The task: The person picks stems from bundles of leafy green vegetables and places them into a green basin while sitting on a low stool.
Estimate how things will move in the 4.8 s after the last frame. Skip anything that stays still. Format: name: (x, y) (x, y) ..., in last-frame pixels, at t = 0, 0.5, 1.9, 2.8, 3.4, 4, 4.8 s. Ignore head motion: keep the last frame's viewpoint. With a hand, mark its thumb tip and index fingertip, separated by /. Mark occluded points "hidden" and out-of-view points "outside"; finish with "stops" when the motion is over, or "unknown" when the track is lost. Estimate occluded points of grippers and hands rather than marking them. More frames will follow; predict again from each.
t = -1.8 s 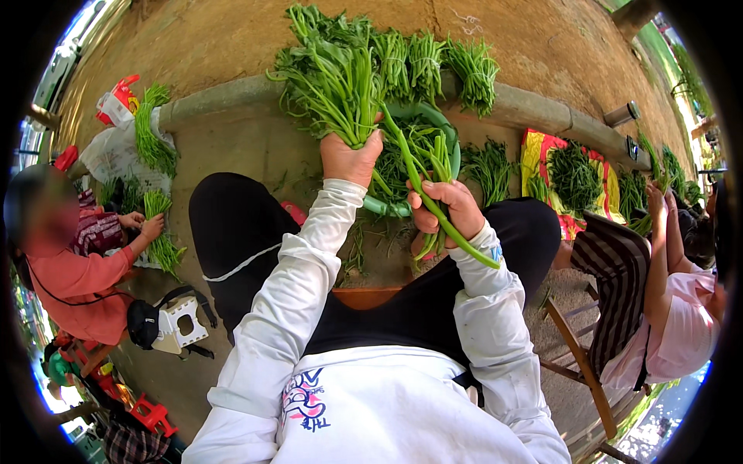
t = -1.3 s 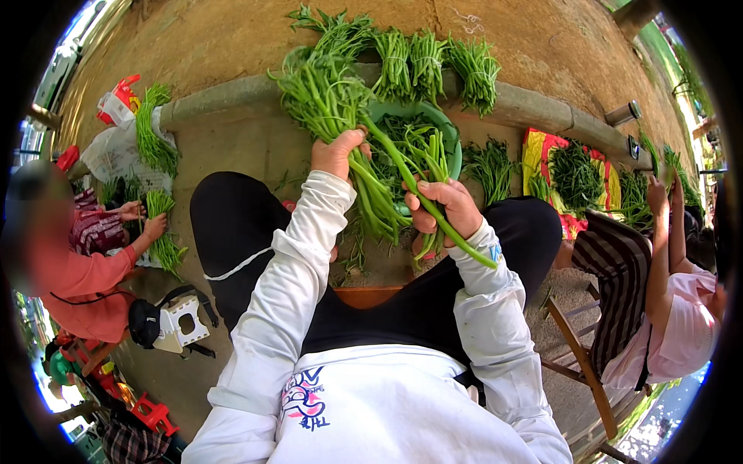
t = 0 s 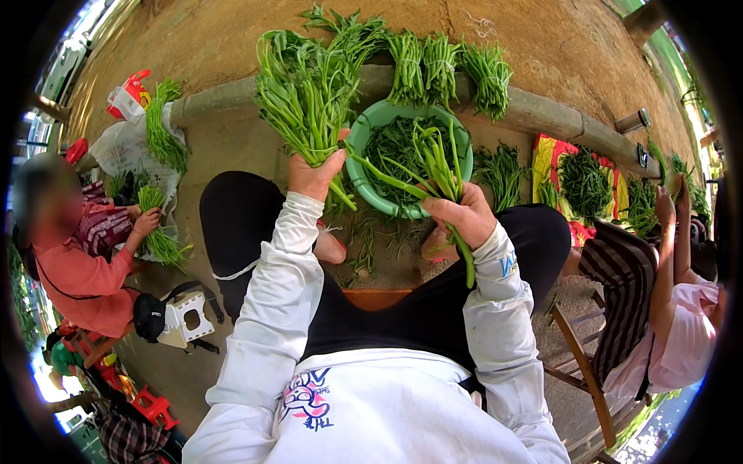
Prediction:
bunch of leafy water spinach: (313, 130) (329, 141) (352, 146) (340, 150) (335, 141) (337, 135) (312, 153)
bunch of bare green stems: (447, 186) (463, 188) (472, 178) (501, 174) (351, 218) (512, 163) (478, 167)
left hand: (342, 155)/(342, 134) (350, 168)/(355, 155) (374, 142)/(373, 137) (351, 140)/(355, 136) (329, 112)/(338, 115) (351, 117)/(353, 116) (307, 122)/(309, 125)
right hand: (429, 204)/(420, 193) (447, 190)/(440, 189) (459, 177)/(450, 178) (505, 156)/(495, 142) (350, 245)/(340, 234) (495, 146)/(486, 147) (457, 165)/(459, 157)

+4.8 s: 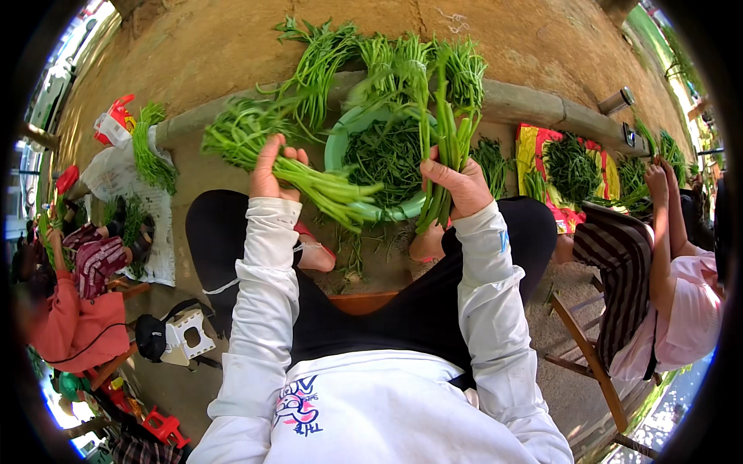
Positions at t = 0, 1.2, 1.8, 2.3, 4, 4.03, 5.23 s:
bunch of leafy water spinach: (284, 166) (363, 189) (355, 172) (364, 190) (343, 150) (345, 153) (318, 146)
bunch of bare green stems: (448, 162) (415, 172) (412, 167) (423, 176) (428, 181) (427, 181) (416, 178)
left hand: (277, 137)/(280, 139) (377, 177)/(389, 186) (378, 171)/(383, 169) (381, 170)/(400, 176) (373, 162)/(371, 148) (375, 164)/(374, 150) (350, 156)/(343, 138)
right hand: (426, 163)/(428, 155) (398, 182)/(392, 175) (392, 183)/(391, 173) (407, 177)/(399, 165) (414, 168)/(402, 166) (413, 169)/(402, 166) (397, 180)/(393, 179)

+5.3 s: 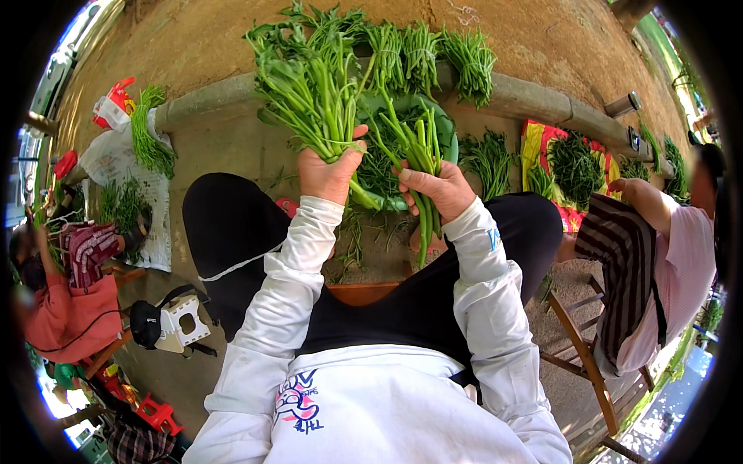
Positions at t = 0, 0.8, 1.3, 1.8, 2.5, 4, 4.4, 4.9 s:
bunch of leafy water spinach: (327, 128) (348, 144) (326, 125) (355, 130) (337, 129) (335, 136) (346, 144) (354, 152)
bunch of bare green stems: (424, 168) (433, 169) (450, 168) (450, 171) (461, 163) (453, 165) (471, 146) (403, 161)
left hand: (361, 144)/(355, 125) (371, 148)/(367, 137) (355, 134)/(351, 108) (382, 151)/(386, 139) (366, 132)/(365, 118) (355, 127)/(353, 122) (363, 136)/(362, 133) (363, 129)/(371, 123)
right hand: (405, 170)/(399, 169) (414, 165)/(403, 169) (436, 163)/(422, 167) (437, 164)/(420, 169) (463, 157)/(441, 163) (441, 166)/(428, 166) (450, 142)/(449, 144) (387, 184)/(386, 169)

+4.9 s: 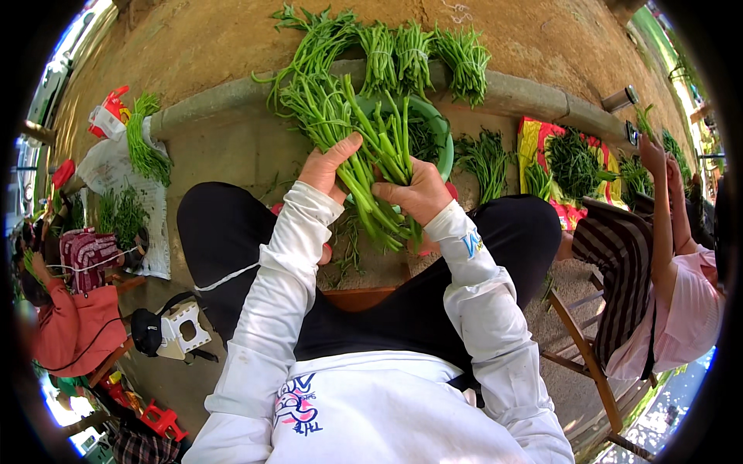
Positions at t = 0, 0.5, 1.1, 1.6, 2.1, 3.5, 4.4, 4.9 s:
bunch of leafy water spinach: (345, 157) (345, 161) (298, 160) (338, 160) (345, 157) (317, 131) (319, 152) (314, 147)
bunch of bare green stems: (395, 165) (393, 170) (488, 157) (426, 162) (405, 162) (425, 157) (441, 165) (447, 157)
left hand: (353, 134)/(362, 127) (350, 147)/(375, 139) (309, 146)/(306, 150) (351, 133)/(357, 139) (374, 151)/(369, 144) (349, 131)/(342, 117) (331, 131)/(331, 134) (332, 127)/(325, 127)
right hand: (379, 188)/(378, 173) (380, 193)/(377, 175) (486, 149)/(469, 139) (408, 192)/(402, 177) (385, 185)/(387, 158) (407, 179)/(400, 164) (431, 165)/(412, 155) (438, 151)/(420, 147)

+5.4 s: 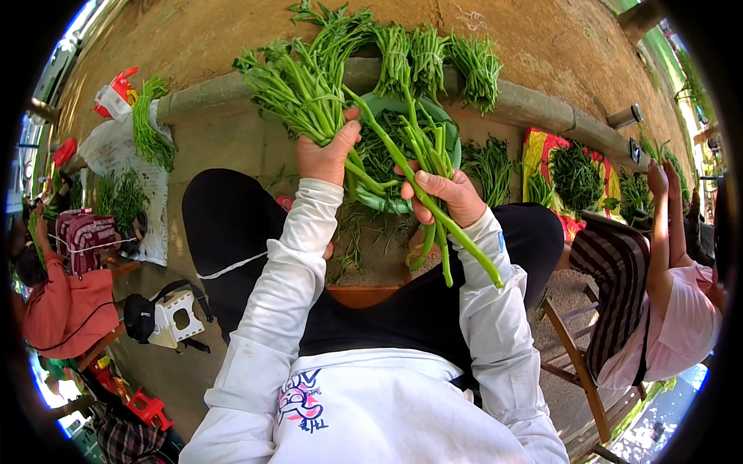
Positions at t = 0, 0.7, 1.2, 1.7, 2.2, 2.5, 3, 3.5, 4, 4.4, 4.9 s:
bunch of leafy water spinach: (323, 125) (333, 121) (315, 139) (325, 124) (315, 139) (321, 139) (374, 175) (376, 185) (358, 167) (300, 154) (359, 163)
bunch of bare green stems: (432, 172) (427, 175) (452, 166) (463, 168) (452, 168) (469, 160) (459, 163) (474, 157) (474, 162) (526, 164) (430, 166)
left hand: (357, 122)/(351, 112) (359, 135)/(358, 128) (334, 127)/(327, 122) (351, 140)/(356, 128) (326, 129)/(323, 127) (345, 132)/(343, 127) (392, 171)/(397, 164) (395, 194)/(398, 176) (377, 178)/(376, 168) (319, 140)/(315, 133) (384, 177)/(380, 162)
right hand: (423, 171)/(403, 169) (413, 181)/(403, 176) (435, 167)/(427, 162) (450, 165)/(437, 162) (436, 177)/(424, 168) (460, 148)/(453, 138) (484, 134)/(481, 120) (501, 134)/(496, 120) (506, 137)/(501, 134) (542, 143)/(539, 145) (432, 138)/(421, 135)

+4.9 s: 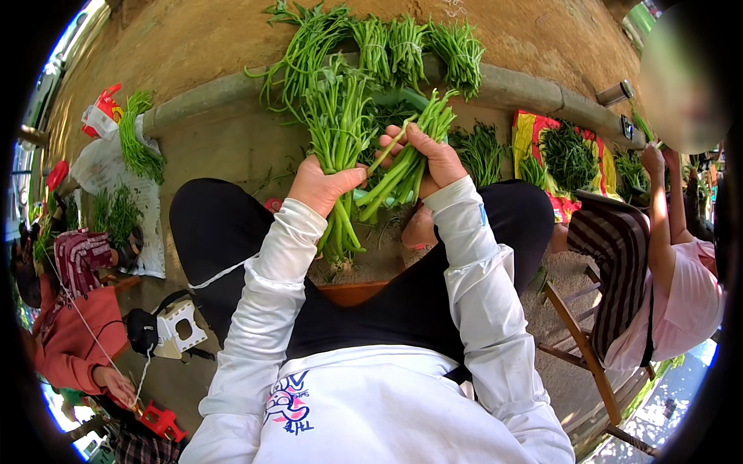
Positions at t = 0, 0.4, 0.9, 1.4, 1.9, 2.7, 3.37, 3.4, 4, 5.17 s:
bunch of leafy water spinach: (337, 160) (336, 165) (273, 161) (262, 170) (268, 172) (343, 164) (318, 176) (311, 178) (321, 162) (288, 158)
bunch of bare green stems: (411, 157) (407, 142) (608, 185) (486, 278) (469, 279) hidden hidden hidden hidden hidden
single water spinach stem: hidden hidden hidden hidden hidden hidden (431, 141) (432, 141) (392, 153) (405, 140)
left hand: (363, 172)/(359, 157) (356, 166)/(354, 154) (282, 146)/(283, 144) (270, 150)/(272, 148) (283, 156)/(281, 152) (359, 152)/(355, 144) (322, 160)/(332, 160) (314, 155)/(325, 158) (345, 156)/(343, 140) (318, 148)/(313, 148)
right hand: (410, 128)/(399, 126) (407, 118)/(402, 114) (608, 162)/(601, 176) (476, 280)/(482, 281) (457, 285)/(473, 285) (375, 196)/(380, 181) (435, 137)/(421, 135) (437, 135)/(424, 132) (400, 153)/(392, 148) (410, 157)/(410, 146)

